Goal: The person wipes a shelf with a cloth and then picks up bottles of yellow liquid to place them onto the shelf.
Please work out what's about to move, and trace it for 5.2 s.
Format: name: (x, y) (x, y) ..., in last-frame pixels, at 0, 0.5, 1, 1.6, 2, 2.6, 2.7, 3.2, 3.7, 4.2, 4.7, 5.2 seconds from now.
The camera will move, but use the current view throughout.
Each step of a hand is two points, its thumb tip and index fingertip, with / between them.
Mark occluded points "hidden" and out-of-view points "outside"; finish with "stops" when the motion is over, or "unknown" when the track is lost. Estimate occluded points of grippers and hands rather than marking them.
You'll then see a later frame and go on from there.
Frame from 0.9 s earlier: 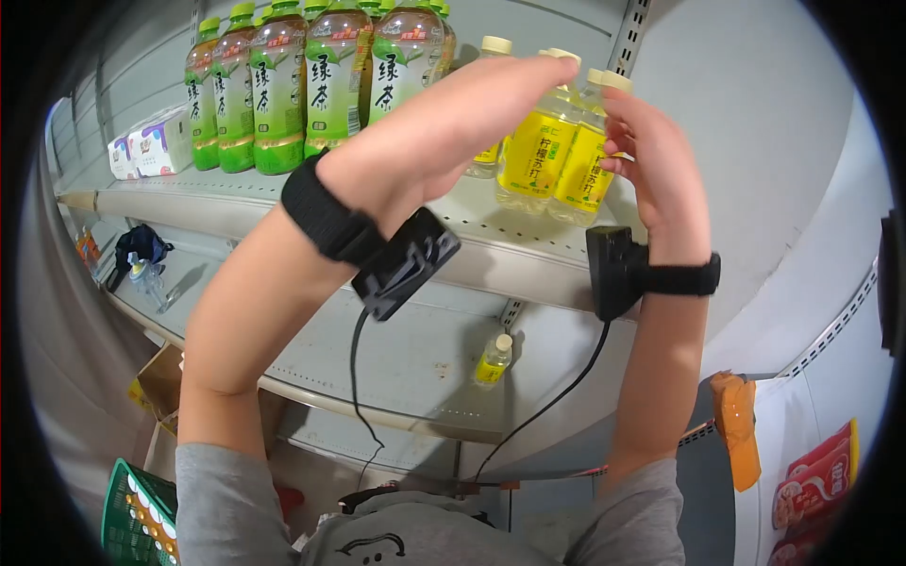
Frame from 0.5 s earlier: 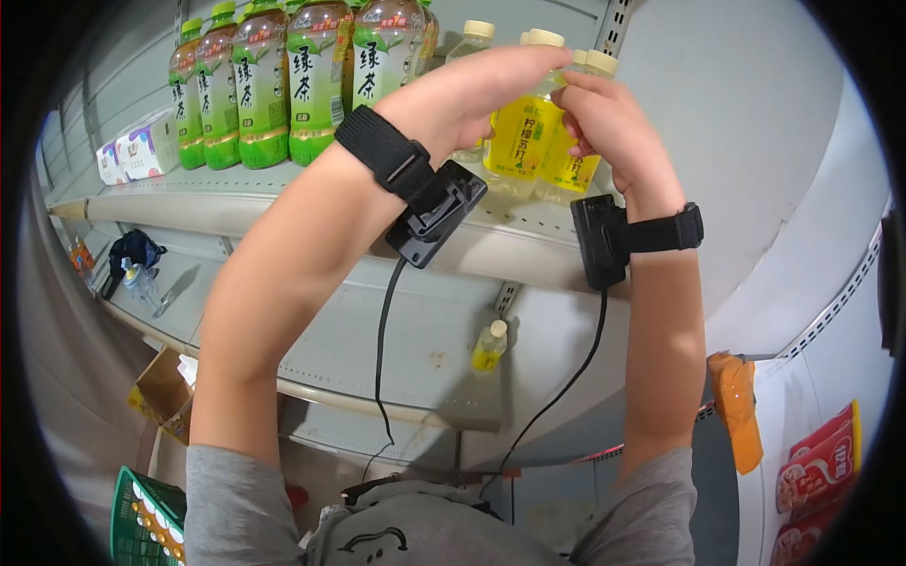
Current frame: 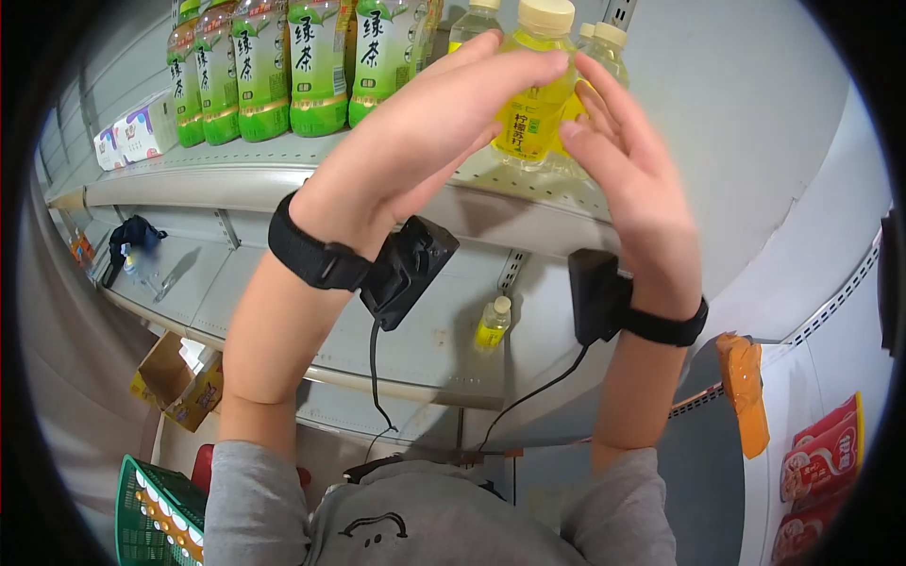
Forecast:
small bottle with yellow label and cream cap: (535, 96) (574, 133) (625, 238) (517, 317) (463, 344) (452, 352) (453, 351) (453, 346) (457, 333) (463, 320) stops
left hand: (550, 63)/(555, 66) (559, 341)/(490, 98) (521, 508)/(555, 238) (484, 418)/(476, 303) (459, 363)/(446, 324) (444, 353)/(440, 338) (442, 353)/(441, 338) (441, 368)/(441, 357) (451, 358)/(454, 342) (457, 343)/(462, 335) (461, 340)/(463, 328) (457, 356)/(454, 347)
right hand: (570, 127)/(577, 67) (526, 256)/(624, 148) (547, 381)/(699, 260) (524, 399)/(582, 310) (484, 366)/(490, 334) (467, 362)/(472, 344) (466, 363)/(472, 345) (459, 375)/(464, 364) (461, 362)/(468, 349) (468, 346)/(474, 335) (468, 344)/(473, 332) (464, 362)/(469, 351)

